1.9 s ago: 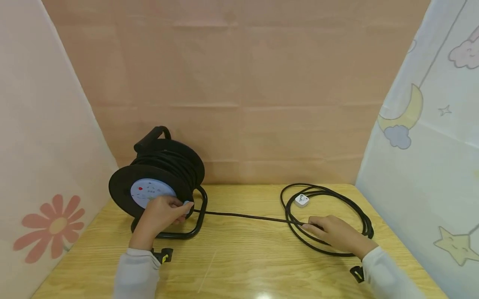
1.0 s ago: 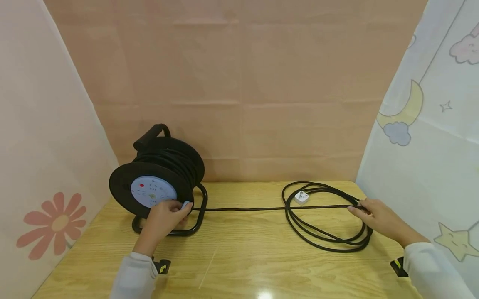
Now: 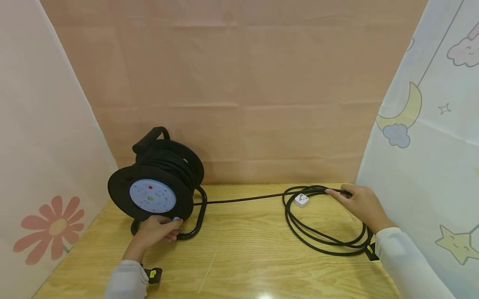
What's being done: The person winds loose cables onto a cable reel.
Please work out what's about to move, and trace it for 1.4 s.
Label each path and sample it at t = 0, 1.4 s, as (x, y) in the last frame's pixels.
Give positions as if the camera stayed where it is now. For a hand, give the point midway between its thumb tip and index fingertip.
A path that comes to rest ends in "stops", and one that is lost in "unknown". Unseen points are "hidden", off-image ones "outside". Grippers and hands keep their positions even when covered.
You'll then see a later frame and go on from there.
left hand: (181, 229) (151, 226)
right hand: (343, 199) (316, 202)

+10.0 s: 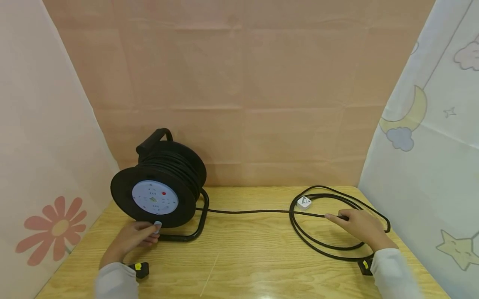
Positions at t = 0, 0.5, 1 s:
left hand: (159, 232) (151, 230) (140, 223)

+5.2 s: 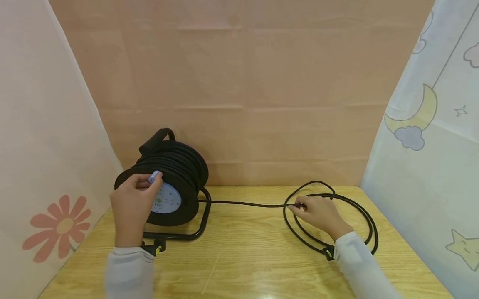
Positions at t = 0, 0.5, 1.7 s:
black cable with white plug: (293, 205) (290, 201) (294, 191)
left hand: (156, 178) (167, 182) (190, 205)
right hand: (298, 213) (290, 207) (275, 209)

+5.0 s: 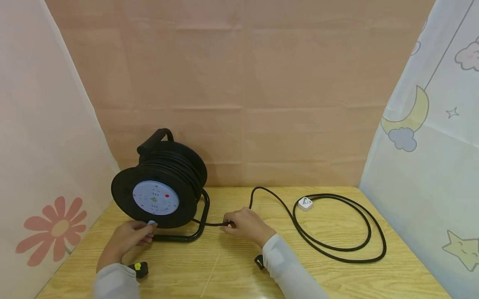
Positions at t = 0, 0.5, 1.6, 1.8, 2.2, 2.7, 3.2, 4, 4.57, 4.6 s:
black cable with white plug: (293, 219) (294, 212) (287, 195) (289, 196) (279, 202) (295, 207) (295, 211) (294, 209) (300, 224) (300, 225)
left hand: (155, 231) (152, 231) (144, 227) (141, 225) (130, 215) (122, 204) (118, 200) (114, 190) stops
right hand: (226, 231) (241, 218) (278, 201) (282, 202) (270, 206) (259, 213) (257, 223) (268, 225) (303, 236) (304, 236)

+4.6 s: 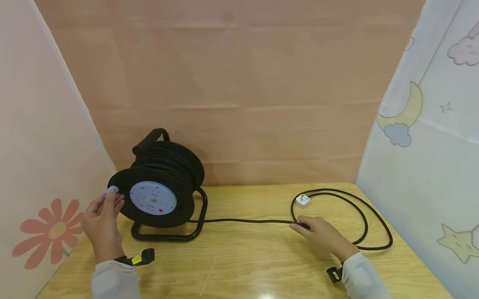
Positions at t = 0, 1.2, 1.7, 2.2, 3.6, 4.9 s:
black cable with white plug: (298, 222) (307, 210) (299, 212) (295, 218) (289, 222) (303, 219)
left hand: (110, 191) (113, 186) (124, 178) (136, 177) (163, 189) (186, 221)
right hand: (302, 233) (319, 219) (308, 220) (301, 224) (283, 227) (243, 217)

